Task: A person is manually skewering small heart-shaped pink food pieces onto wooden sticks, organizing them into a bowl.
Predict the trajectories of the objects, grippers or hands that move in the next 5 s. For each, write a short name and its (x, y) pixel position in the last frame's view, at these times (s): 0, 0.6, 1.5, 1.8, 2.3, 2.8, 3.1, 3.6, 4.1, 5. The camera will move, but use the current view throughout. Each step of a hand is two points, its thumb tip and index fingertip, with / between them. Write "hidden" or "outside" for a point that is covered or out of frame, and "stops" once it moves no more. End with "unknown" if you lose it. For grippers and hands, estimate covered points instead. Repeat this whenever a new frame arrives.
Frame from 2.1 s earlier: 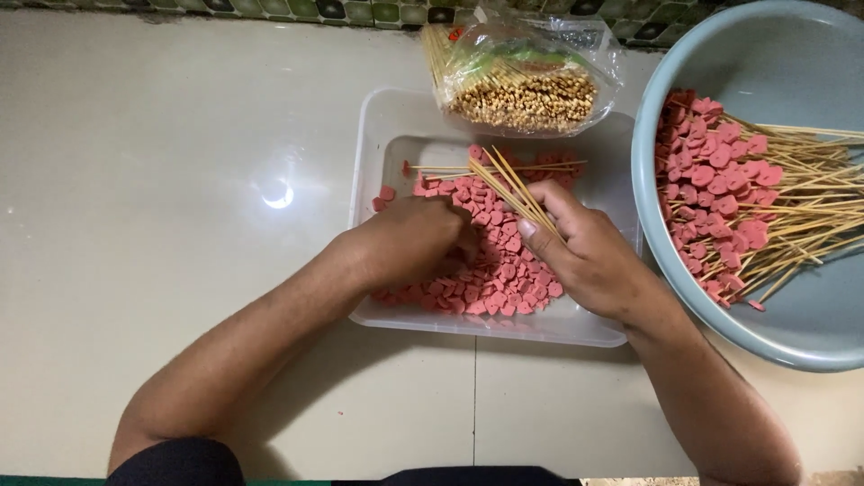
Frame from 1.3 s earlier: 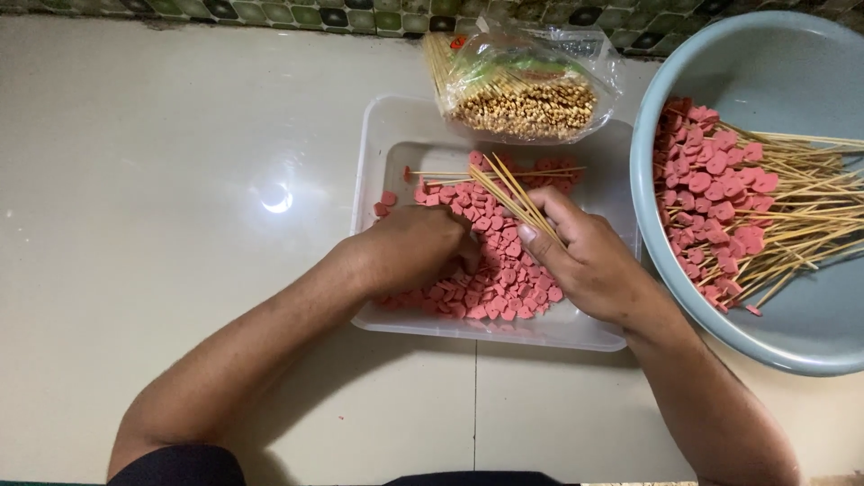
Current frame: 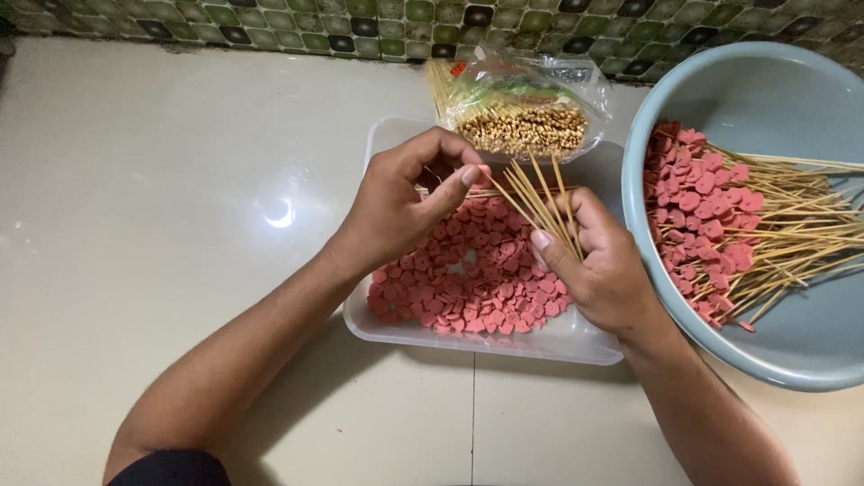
bunch of wooden skewers: (548, 211) (548, 212) (543, 214) (544, 213) (535, 204) (572, 198) (529, 186) (509, 193) (511, 186) (507, 227)
pink heart-shaped food piece: (483, 170) (488, 176) (488, 185) (487, 186) hidden hidden hidden hidden hidden (430, 167)
single wooden skewer: (521, 211) (524, 215) (523, 221) (523, 223) (525, 214) (531, 200) (507, 187) hidden hidden (476, 191)
left hand: (478, 168)/(482, 165) (489, 190)/(482, 166) (481, 182)/(484, 174) (478, 181)/(487, 171) (501, 193)/(508, 200) (476, 176)/(472, 181) (468, 172)/(459, 177) (435, 189)/(439, 183) (451, 167)/(452, 154) (448, 286)/(475, 277)
right hand: (539, 235)/(533, 218) (540, 235)/(534, 219) (533, 238)/(530, 219) (535, 235)/(526, 227) (534, 233)/(528, 239) (570, 225)/(575, 212) (548, 206)/(536, 199) (531, 216)/(515, 214) (533, 209)/(514, 188) (518, 248)/(499, 240)

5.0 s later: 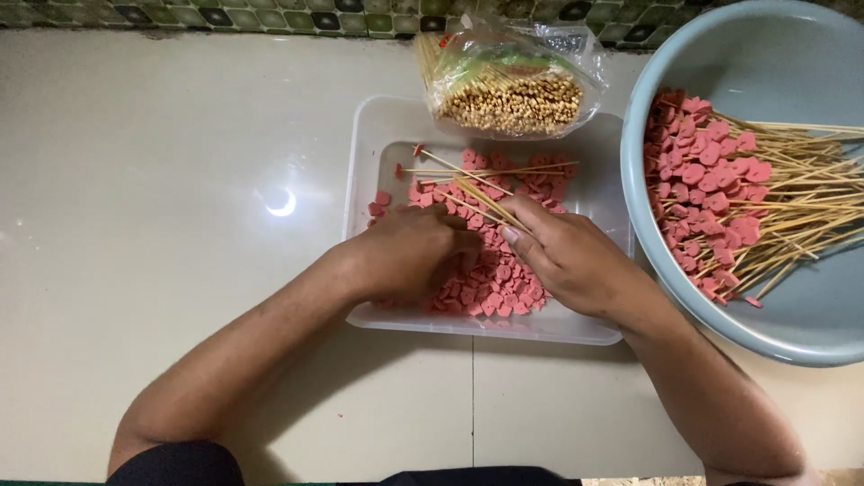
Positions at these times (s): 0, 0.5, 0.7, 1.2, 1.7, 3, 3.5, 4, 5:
bunch of wooden skewers: (499, 209) (503, 204) (504, 202) (529, 179) (529, 182) (537, 173) (535, 176) (520, 185) (503, 180)
pink heart-shaped food piece: hidden hidden hidden hidden (461, 147) (486, 140) (489, 155) hidden hidden
single wooden skewer: hidden hidden hidden (506, 182) (508, 187) (519, 180) (524, 187) hidden hidden
left hand: (442, 272)/(470, 262) (436, 282)/(460, 271) (436, 274)/(462, 263) (483, 208)/(487, 187) (467, 158)/(465, 133) (478, 162)/(487, 141) (475, 155)/(487, 129) (484, 178)/(486, 190) (436, 172)/(434, 168)
right hand: (512, 232)/(492, 224) (518, 227)/(494, 219) (521, 223)/(495, 216) (531, 208)/(504, 206) (531, 210)/(506, 211) (544, 200)/(514, 201) (540, 201)/(515, 204) (531, 211)/(506, 210) (529, 196)/(512, 195)

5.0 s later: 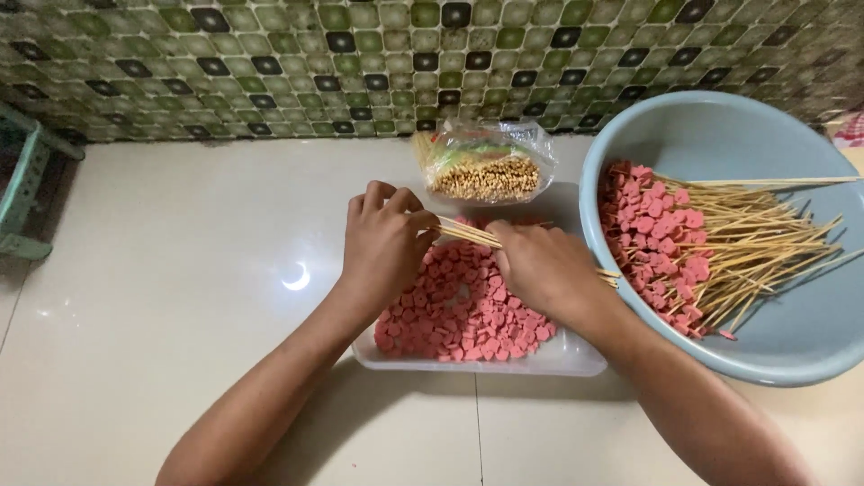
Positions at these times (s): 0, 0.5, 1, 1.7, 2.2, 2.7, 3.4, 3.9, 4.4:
bunch of wooden skewers: (486, 239) (477, 231) (473, 222) (477, 262) (484, 260) (484, 255) (500, 241) (516, 234) (516, 234)
left hand: (432, 237)/(430, 234) (428, 226)/(426, 220) (425, 223)/(433, 213) (445, 287)/(457, 275) (446, 313)/(456, 298) (440, 322)/(455, 303) (446, 295)/(459, 289) (467, 213)/(468, 200) (462, 208)/(464, 195)
right hand: (507, 251)/(495, 251) (502, 248)/(496, 248) (498, 241)/(482, 225) (490, 273)/(469, 272) (497, 274)/(482, 275) (499, 271)/(484, 277) (508, 257)/(489, 249) (515, 252)/(503, 237) (515, 254)/(507, 240)

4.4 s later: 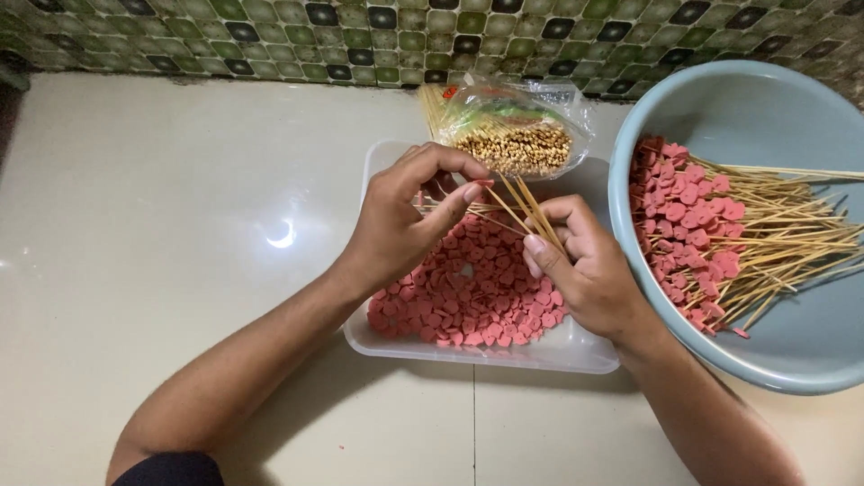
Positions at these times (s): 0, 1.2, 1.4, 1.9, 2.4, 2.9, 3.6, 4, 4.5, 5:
bunch of wooden skewers: (536, 216) (539, 211) (534, 211) (558, 207) (569, 283) (566, 299) (548, 302) (507, 282) (500, 228) (496, 258)
pink heart-shaped food piece: (483, 182) (485, 196) hidden hidden hidden hidden hidden hidden hidden (420, 187)
single wooden skewer: (516, 217) (516, 222) (517, 228) (521, 243) (523, 235) (522, 232) (507, 235) (506, 232) (487, 224) (483, 220)
left hand: (481, 185)/(485, 169) (480, 199)/(489, 190) (495, 220)/(509, 222) (489, 209)/(489, 214) (484, 198)/(481, 203) (465, 197)/(473, 206) (444, 200)/(458, 203) (438, 203)/(445, 198) (431, 202)/(433, 197) (447, 245)/(458, 227)
right hand: (533, 239)/(524, 222) (537, 234)/(523, 226) (533, 234)/(514, 238) (550, 214)/(526, 218) (568, 266)/(548, 255) (554, 267)/(541, 255) (543, 261)/(522, 243) (533, 253)/(518, 211) (529, 262)/(510, 232) (502, 269)/(496, 233)

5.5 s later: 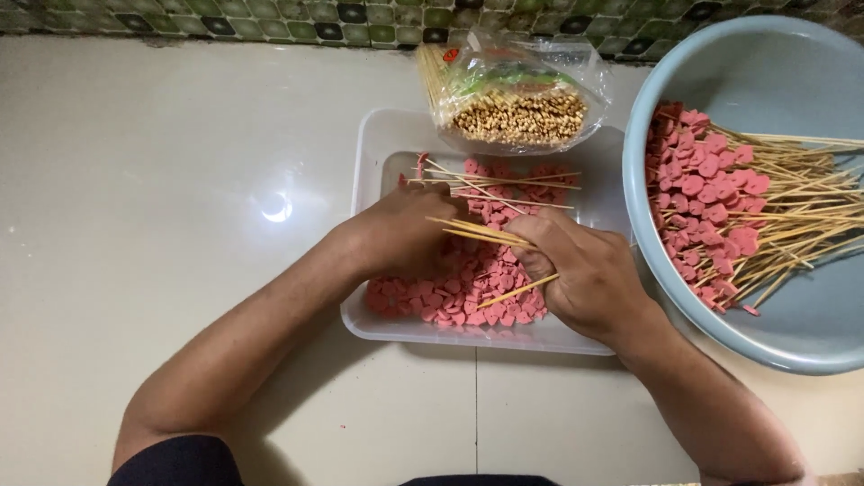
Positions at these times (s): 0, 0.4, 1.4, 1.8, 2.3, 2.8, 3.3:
bunch of wooden skewers: (499, 239) (509, 236) (536, 195) (544, 193) (545, 192) (546, 191) (560, 184)
left hand: (447, 258)/(444, 245) (446, 259)/(448, 239) (490, 161)/(499, 147) (475, 138)/(482, 129) (484, 145)/(490, 132) (485, 143)/(489, 127) (486, 146)/(488, 141)
right hand: (513, 251)/(504, 226) (531, 245)/(517, 232) (552, 216)/(533, 198) (552, 216)/(547, 201) (549, 213)/(548, 202) (549, 213)/(549, 203) (558, 203)/(550, 202)

